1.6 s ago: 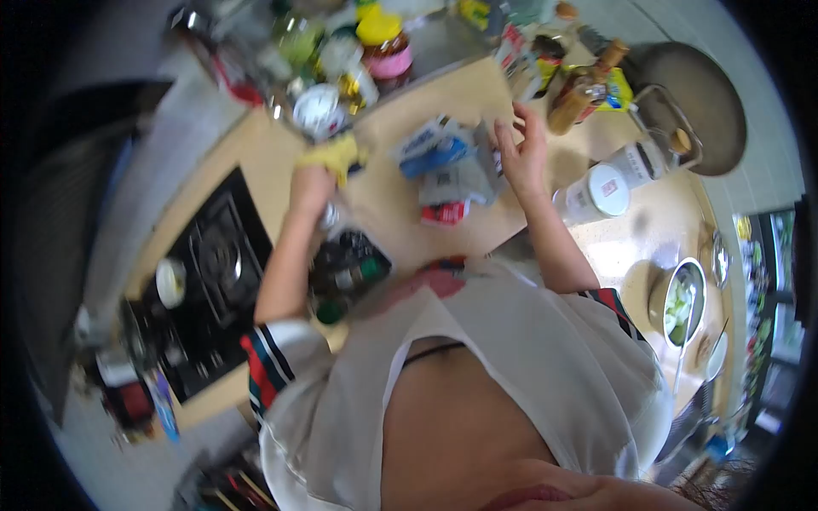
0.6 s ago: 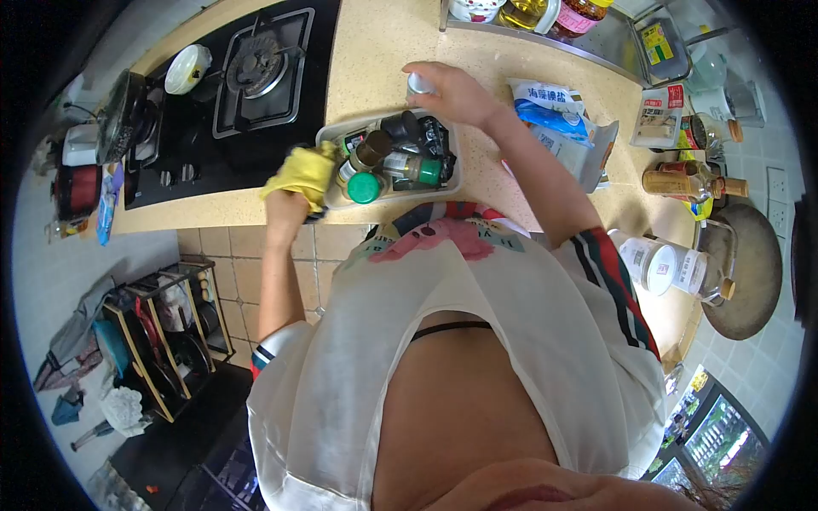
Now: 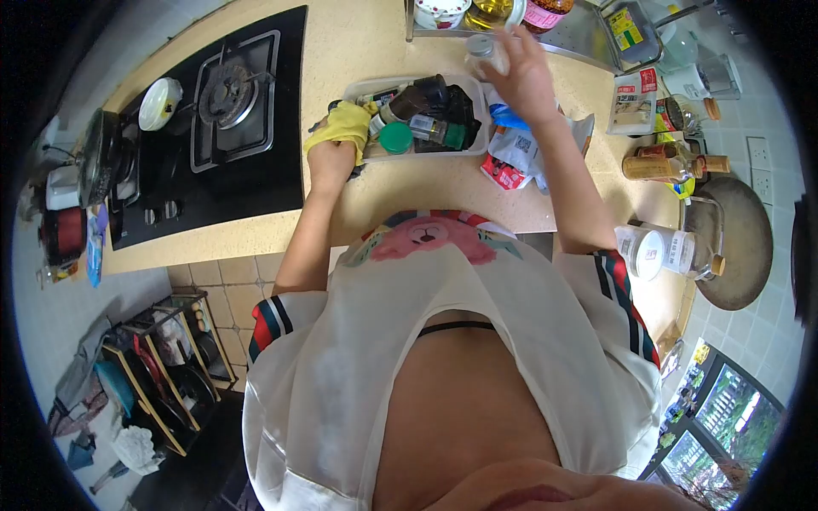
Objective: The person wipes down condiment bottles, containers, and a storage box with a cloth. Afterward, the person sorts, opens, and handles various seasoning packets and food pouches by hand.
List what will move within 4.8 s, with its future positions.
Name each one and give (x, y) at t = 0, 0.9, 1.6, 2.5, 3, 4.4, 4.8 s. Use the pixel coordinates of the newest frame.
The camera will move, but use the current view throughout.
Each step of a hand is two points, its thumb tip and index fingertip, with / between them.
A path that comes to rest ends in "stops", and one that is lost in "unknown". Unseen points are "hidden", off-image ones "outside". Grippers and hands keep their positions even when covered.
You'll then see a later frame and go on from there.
yellow and gray cloth: (343, 126) (361, 49) (312, 53) (376, 66) (351, 118) (265, 126) (284, 109)
small clear shaker with white cap: (486, 55) hidden (455, 61) stops
black-capped pepper grinder: (419, 97) (379, 8) (348, 48) (359, 43) (366, 39) (363, 25) (366, 25)
left hand: (347, 131)/(346, 121) (388, 61)/(375, 28) (313, 31)/(336, 22) (375, 36)/(379, 37) (348, 67)/(375, 63) (249, 116)/(252, 107) (276, 102)/(278, 90)
right hand: (482, 66)/(490, 34) (365, 28)/outside (332, 51)/outside (355, 100)/(360, 67) (341, 41)/(348, 15) (351, 30)/(386, 15) (406, 95)/(440, 99)

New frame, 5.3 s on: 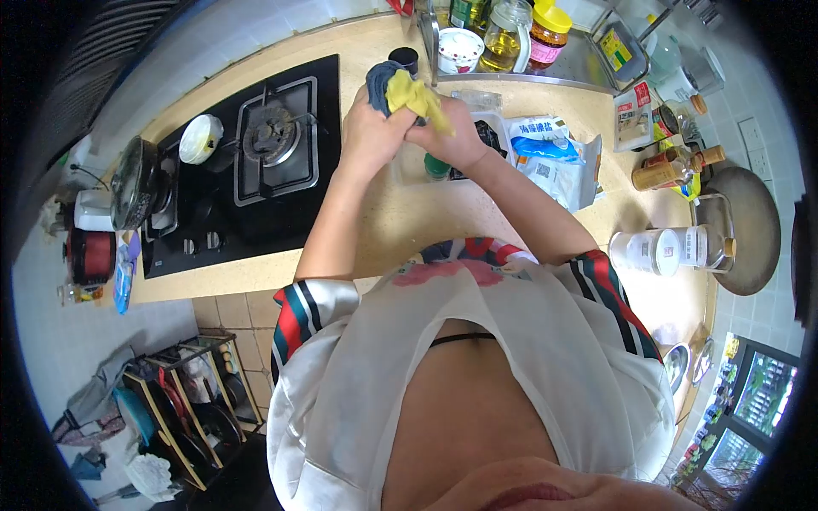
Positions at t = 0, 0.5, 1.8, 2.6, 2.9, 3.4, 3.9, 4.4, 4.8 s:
yellow and gray cloth: (403, 92) (371, 118) (311, 189) (381, 165) (392, 156) (407, 148) (383, 183) (402, 179) (364, 167)
brown-capped spice bottle: (423, 126) (416, 106) (350, 103) (369, 110) stops
green-capped spice bottle: (437, 166) (437, 166) hidden (443, 163) (436, 149) (421, 121) (420, 168) (408, 151) (422, 145)
left hand: (411, 105)/(397, 86) (374, 101)/(380, 93) (290, 181)/(295, 170) (374, 156)/(382, 145) (399, 159)/(400, 144) (420, 160)/(416, 140) (382, 174)/(390, 161) (409, 183)/(402, 166) (357, 158)/(363, 149)
right hand: (400, 132)/(406, 98) (410, 98)/(416, 78) (341, 116)/(363, 95) (442, 184)/(436, 144) (404, 190)/(413, 136) (414, 122)/(417, 112) (411, 148)/(419, 152) (398, 152)/(410, 149) (409, 121)/(414, 126)

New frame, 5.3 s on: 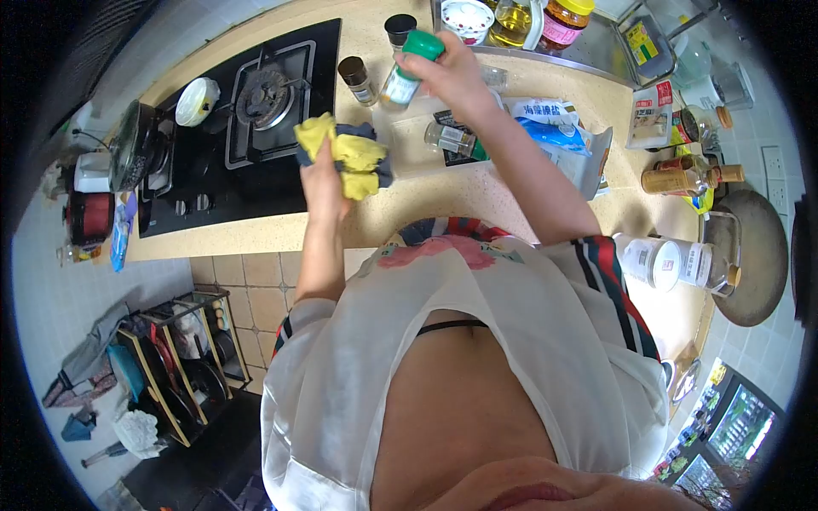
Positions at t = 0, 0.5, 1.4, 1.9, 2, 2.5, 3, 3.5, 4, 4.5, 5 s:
yellow and gray cloth: (345, 155) (301, 173) (370, 145) (377, 115) (369, 123) (339, 149) (314, 174) (340, 176) (334, 181) (348, 182) (355, 171)
small clear shaker with white cap: (491, 77) (491, 77) (491, 77) (491, 77) (491, 77) (480, 69) (469, 62) (484, 77) stops
green-capped spice bottle: (458, 141) (458, 141) (386, 173) (395, 152) (396, 148) (448, 55) (442, 71) stops
black seasoning packet: (458, 135) (458, 135) (458, 135) (458, 135) (458, 135) (458, 135) (458, 135) (459, 137) (427, 131) (366, 144) (386, 138)
left hand: (324, 138)/(332, 125) (256, 182)/(279, 149) (378, 156)/(373, 125) (381, 140)/(382, 115) (376, 131)/(383, 111) (287, 144)/(334, 116) (269, 184)/(287, 161) (336, 193)/(338, 171) (333, 183)/(333, 164) (350, 169)/(348, 154) (355, 159)/(356, 145)
right hand: (397, 65)/(413, 54) (440, 102)/(450, 79) (375, 154)/(384, 112) (383, 153)/(383, 89) (386, 159)/(387, 94) (442, 54)/(462, 33) (459, 77)/(465, 53) (464, 127)/(464, 119) (423, 110)/(423, 97) (400, 98)/(386, 113) (405, 121)/(391, 131)

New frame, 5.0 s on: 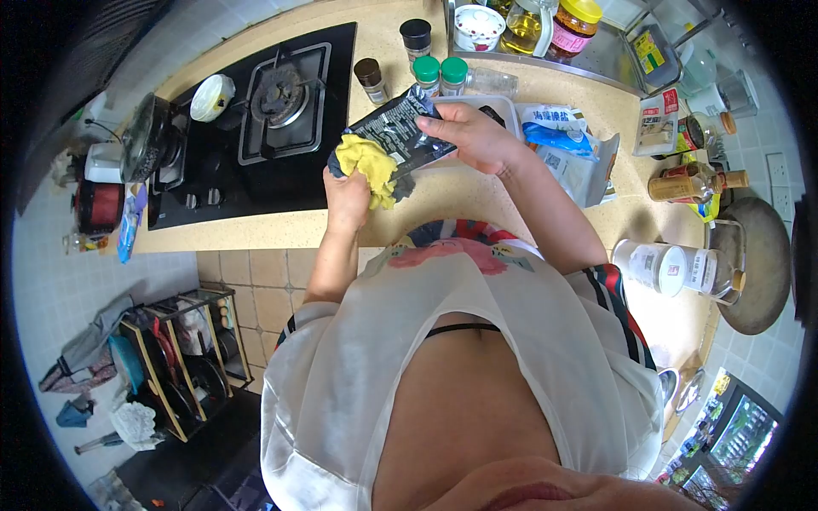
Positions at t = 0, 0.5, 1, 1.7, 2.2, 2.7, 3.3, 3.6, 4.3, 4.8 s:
yellow and gray cloth: (368, 169) (356, 124) (384, 169) (365, 178) (395, 148) (362, 135) (347, 163) (348, 168) (396, 116) (394, 114)
black seasoning packet: (400, 133) (396, 193) (362, 118) (407, 112) (423, 139) (446, 135) (564, 156) (552, 162) stops
black seasoning packet: (492, 118) (492, 118) (492, 118) (492, 118) (492, 118) (492, 118) (492, 118) (505, 132) (429, 163) (429, 151)
left hand: (368, 157)/(370, 143) (383, 148)/(371, 139) (364, 137)/(371, 125) (322, 144)/(350, 142) (411, 127)/(405, 116) (361, 107)/(369, 108) (333, 135)/(333, 130) (334, 143)/(332, 138) (421, 128)/(384, 85) (404, 104)/(412, 99)
right hand: (419, 120)/(405, 129) (405, 153)/(393, 160) (392, 117)/(377, 121) (428, 71)/(426, 81) (427, 98)/(429, 107) (470, 94)/(457, 102) (579, 123)/(578, 126) (509, 138)/(515, 135) (432, 132)/(433, 113) (431, 142)/(434, 132)

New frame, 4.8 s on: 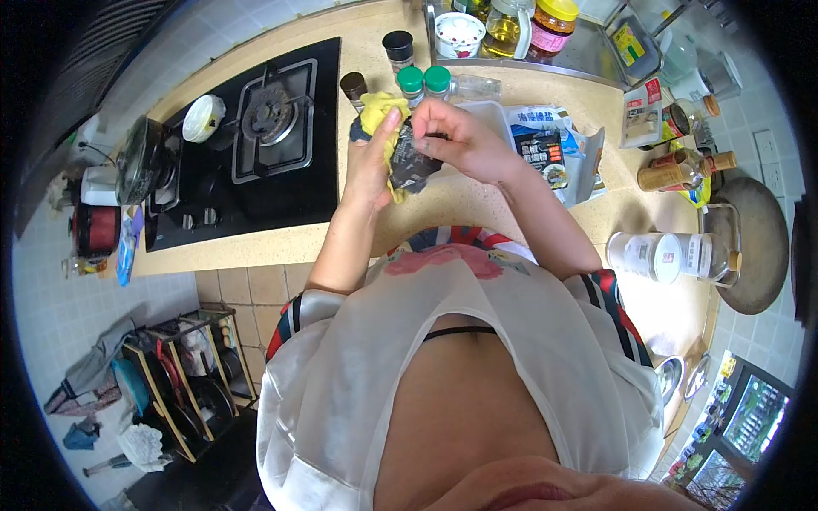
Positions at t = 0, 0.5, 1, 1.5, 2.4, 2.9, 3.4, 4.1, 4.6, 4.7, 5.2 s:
yellow and gray cloth: (381, 125) (380, 149) (349, 165) (354, 169) (312, 179) (341, 167) (401, 156) (418, 170) (371, 189) (377, 189) (378, 150)
clear plastic storage box: (458, 134) (458, 134) (458, 134) (458, 134) (458, 134) (401, 187) (379, 187) (388, 182) (397, 177) (398, 176) (422, 155)
black seasoning packet: (414, 158) (391, 85) (400, 198) (375, 167) (535, 127) (549, 132) stops
left hand: (389, 116)/(397, 110) (331, 119)/(373, 102) (365, 162)/(362, 158) (347, 151)/(357, 149) (267, 178)/(294, 150) (355, 186)/(351, 170) (412, 170)/(408, 167) (428, 171)/(429, 167) (364, 204)/(362, 195) (366, 181)/(365, 173) (358, 152)/(344, 144)
right hand: (417, 151)/(420, 140) (418, 123)/(438, 74) (392, 176)/(402, 180) (387, 169)/(380, 163) (527, 130)/(538, 116) (450, 152)/(452, 133) (440, 158)/(431, 135) (433, 153)/(433, 137) (441, 148)/(439, 138) (439, 148)/(437, 135) (473, 135)/(469, 115)

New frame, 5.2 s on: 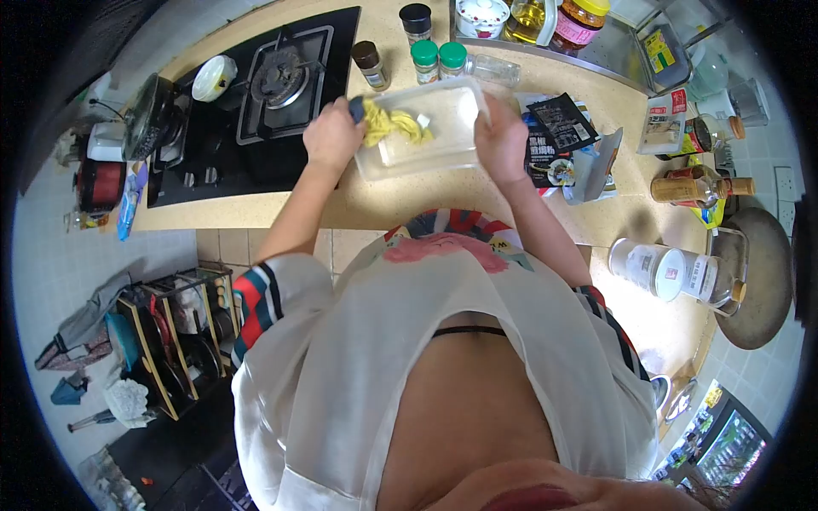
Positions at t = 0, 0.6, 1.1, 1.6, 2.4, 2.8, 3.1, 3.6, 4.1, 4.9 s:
yellow and gray cloth: (383, 121) (373, 111) (367, 102) (385, 128) (376, 80) (391, 122) (352, 143) (380, 162) (366, 44) (450, 130)
clear plastic storage box: (422, 128) (407, 139) (392, 101) (453, 37) (454, 77) (458, 16) (471, 33) (447, 64) (404, 77) (410, 61)
left hand: (363, 121)/(349, 112) (352, 99)/(349, 87) (376, 91)/(355, 91) (394, 142)/(379, 126) (393, 71)/(405, 58) (365, 108)/(392, 97) (362, 133)/(363, 118) (400, 166)/(385, 139) (394, 61)/(394, 35) (457, 135)/(461, 126)
right hand: (482, 115)/(480, 94) (420, 140)/(415, 78) (430, 122)/(434, 56) (486, 45)/(500, 28) (442, 93)/(430, 89) (492, 27)/(503, 7) (509, 37)/(537, 11) (481, 49)/(515, 30) (408, 82)/(444, 26) (442, 65)/(473, 17)

